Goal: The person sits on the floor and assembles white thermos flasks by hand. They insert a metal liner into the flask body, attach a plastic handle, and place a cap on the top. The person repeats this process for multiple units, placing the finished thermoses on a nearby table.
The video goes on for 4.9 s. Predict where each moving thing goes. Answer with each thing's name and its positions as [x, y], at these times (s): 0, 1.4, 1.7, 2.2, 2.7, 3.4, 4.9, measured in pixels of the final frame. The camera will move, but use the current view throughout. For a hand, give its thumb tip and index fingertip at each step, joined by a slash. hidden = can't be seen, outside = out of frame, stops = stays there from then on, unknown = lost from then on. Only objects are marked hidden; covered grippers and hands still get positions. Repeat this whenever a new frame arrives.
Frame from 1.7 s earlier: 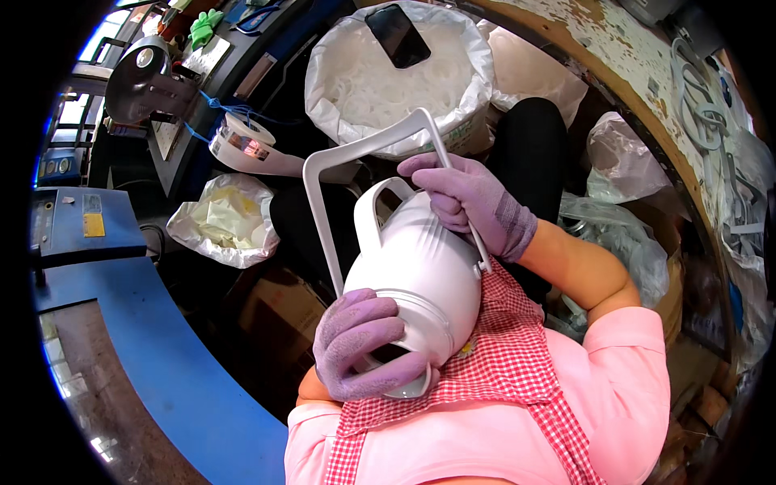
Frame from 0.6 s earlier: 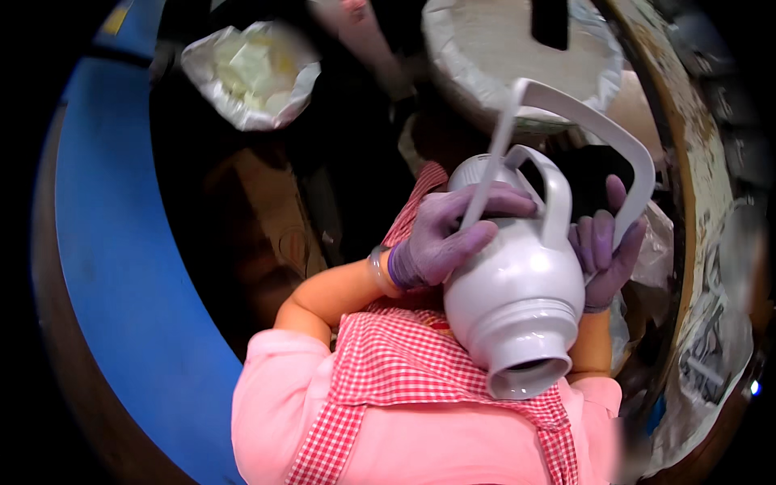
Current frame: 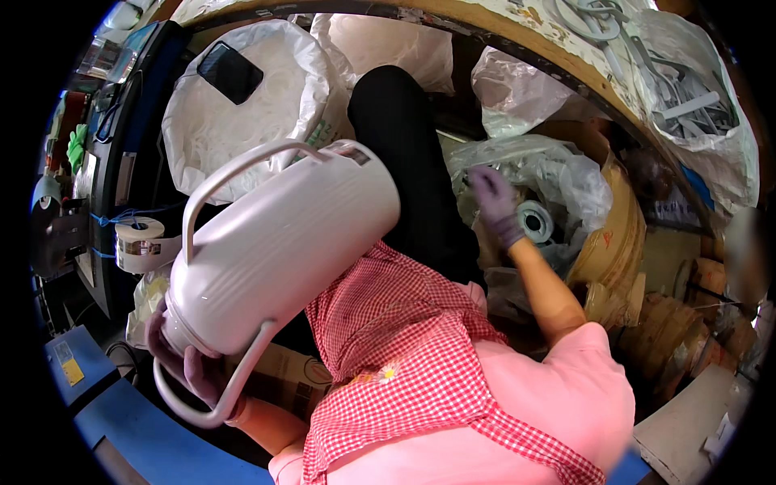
light grey thermos body: [281, 249] [237, 337] [159, 356] [99, 337] [100, 328] [152, 373] hidden
grey U-shaped carrying handle: [188, 415] [183, 363] hidden hidden hidden hidden hidden
grey thermos base with chrome band: hidden [469, 216] [432, 126] [351, 37] [304, 94] [335, 152] outside
left hand: [194, 343]/[164, 309] [209, 284]/[236, 257] [160, 362]/[131, 323] [144, 392]/[106, 373] [151, 442]/[109, 404] [181, 445]/[131, 417] [183, 267]/[171, 234]
right hand: [469, 185]/[467, 178] [490, 255]/[500, 201] [449, 127]/[422, 114] [374, 111]/[360, 95] [307, 122]/[269, 134] [323, 130]/[323, 129] outside

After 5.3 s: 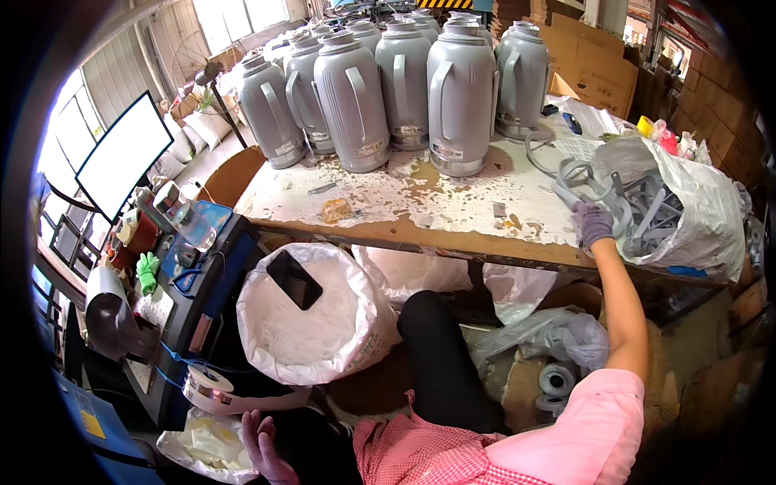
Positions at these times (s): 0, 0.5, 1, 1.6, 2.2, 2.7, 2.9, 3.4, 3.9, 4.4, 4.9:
left hand: [261, 436]/[252, 414] [229, 454]/[237, 429] outside outside outside [357, 484]/outside [358, 482]/[367, 483] [349, 480]/[362, 479] outside outside outside
right hand: [575, 215]/[573, 210] [471, 268]/[468, 252] [327, 268]/[326, 243] [325, 275]/[321, 257] [349, 264]/[349, 246] [379, 249]/[383, 226] [382, 244]/[386, 218] [360, 262]/[357, 238] [363, 262]/[360, 241] [349, 266]/[347, 237] [350, 255]/[346, 233]

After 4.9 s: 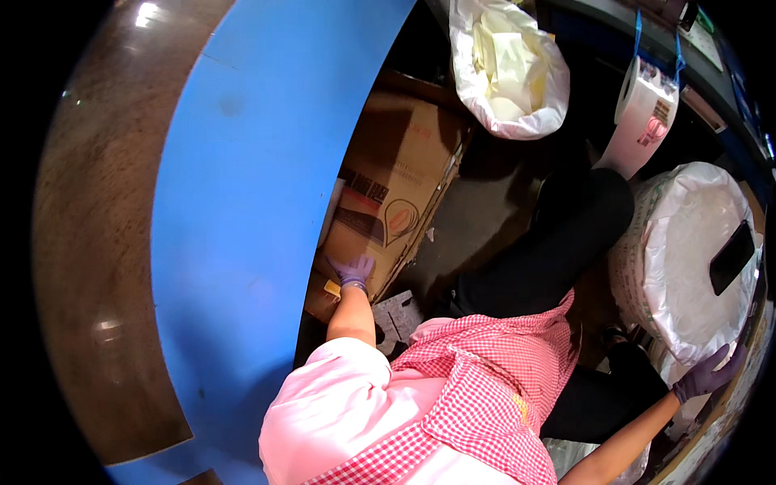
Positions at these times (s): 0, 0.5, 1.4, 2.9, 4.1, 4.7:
light grey thermos body: [331, 212] [386, 218] [581, 274] [648, 321] [655, 357] [651, 369]
translucent white sealing ring: hidden hidden hidden hidden [647, 352] [673, 384]
left hand: [365, 258]/[362, 253] [405, 245]/[387, 226] [512, 115]/[588, 124] [611, 357]/[675, 261] [631, 388]/[686, 346] [636, 385]/[689, 341]
right hand: [730, 346]/[743, 347] [725, 359]/[736, 354] [600, 368]/[617, 343] [752, 235]/[755, 224] [633, 374]/[638, 359] [652, 420]/[668, 403]

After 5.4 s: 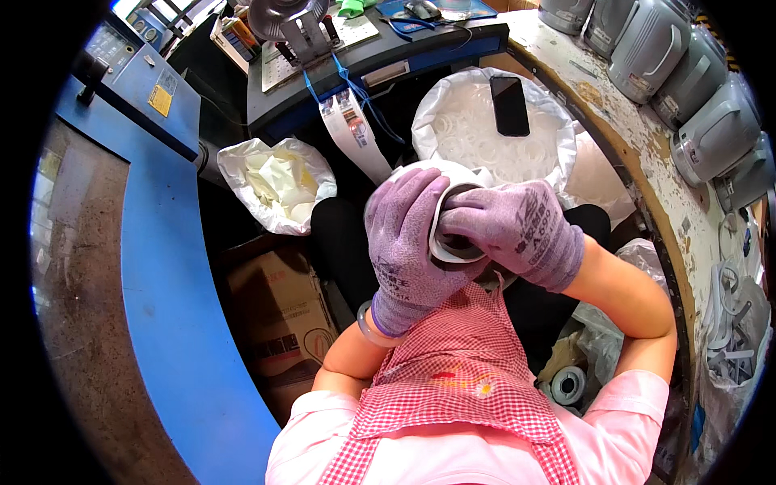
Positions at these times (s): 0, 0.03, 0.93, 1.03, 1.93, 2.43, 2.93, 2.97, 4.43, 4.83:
light grey thermos body: [443, 212] [442, 211] [440, 187] [441, 195] [440, 198] [433, 205] [439, 204] [441, 203] [300, 1] [289, 7]
light grey thermos body: [287, 17] [287, 17] [287, 17] [287, 17] [287, 17] [287, 17] [287, 17] [287, 17] [219, 195] [265, 187]
printed label sticker: hidden hidden hidden hidden [480, 116] [463, 129] [477, 139] [478, 138] hidden hidden
left hand: [484, 243]/[449, 183] [484, 244]/[449, 183] [434, 279]/[382, 240] [437, 279]/[388, 241] [429, 283]/[382, 245] [429, 284]/[379, 245] [428, 286]/[381, 248] [427, 285]/[380, 247] [261, 247]/[261, 238] [304, 283]/[303, 257]
right hand: [462, 237]/[452, 223] [464, 239]/[453, 226] [471, 98]/[474, 69] [404, 111]/[394, 93] [505, 120]/[502, 127] [487, 131]/[487, 137] [466, 116]/[476, 121] [467, 108]/[480, 115] outside [346, 72]/[347, 51]

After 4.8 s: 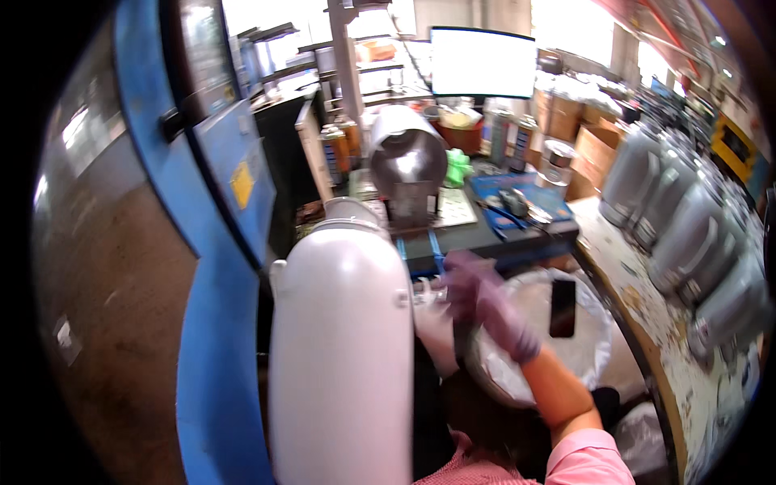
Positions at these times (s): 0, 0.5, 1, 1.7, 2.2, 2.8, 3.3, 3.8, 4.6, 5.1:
light grey thermos body: [342, 352] [526, 455] [579, 448] [576, 468] [569, 477] outside outside outside [597, 461] [544, 459]
grey U-shaped carrying handle: hidden hidden [717, 411] [716, 393] [664, 371] [550, 386] [542, 389] [571, 408] [585, 361] [409, 458]
left hand: [360, 448]/[359, 422] [464, 383]/[476, 346] [491, 439]/[487, 369] [493, 475]/[498, 427] outside/[503, 456] outside outside [520, 467]/[534, 462] outside/[548, 440] [458, 422]/[456, 402]
right hand: [470, 287]/[462, 250] [577, 428]/[588, 394] [710, 433]/[724, 423] [726, 391]/[731, 385] [690, 395]/[684, 396] [571, 415]/[558, 403] [568, 412]/[554, 402] [610, 431]/[582, 430] outside/[609, 463] outside

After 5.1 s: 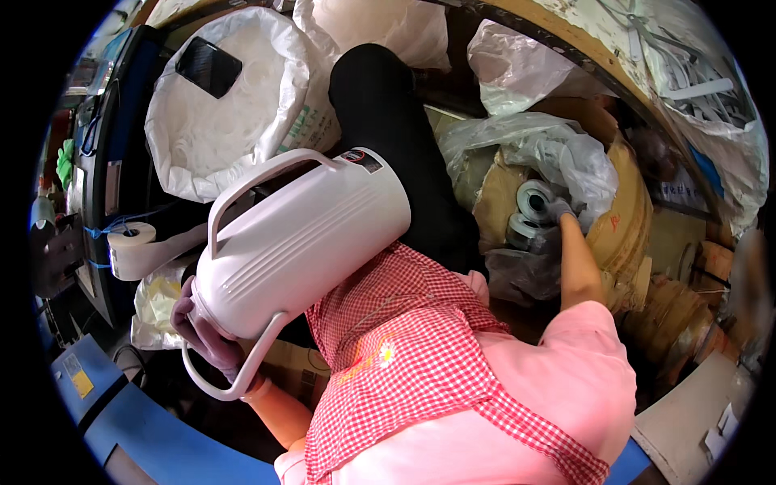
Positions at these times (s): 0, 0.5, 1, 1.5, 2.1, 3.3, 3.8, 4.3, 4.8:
light grey thermos body: [301, 242] [291, 247] [310, 223] [173, 312] [145, 368] hidden hidden hidden hidden
grey U-shaped carrying handle: [209, 388] [204, 398] [210, 373] [158, 430] hidden hidden hidden hidden hidden
grey thermos base with chrome band: hidden [525, 237] [471, 119] [432, 78] [331, 106] outside outside stops
grey U-shaped carrying handle: hidden hidden hidden hidden hidden hidden hidden [596, 11] outside
left hand: [198, 318]/[188, 298] [176, 328]/[172, 304] [225, 294]/[199, 274] [171, 358]/[143, 317] [156, 444]/[120, 417] [181, 301]/[139, 239] [161, 275]/[148, 238] [185, 261]/[172, 221] [194, 268]/[178, 224]
right hand: [539, 200]/[551, 197] [520, 237]/[525, 225] [496, 204]/[501, 118] [455, 115]/[424, 106] [331, 105]/[316, 103] outside unknown

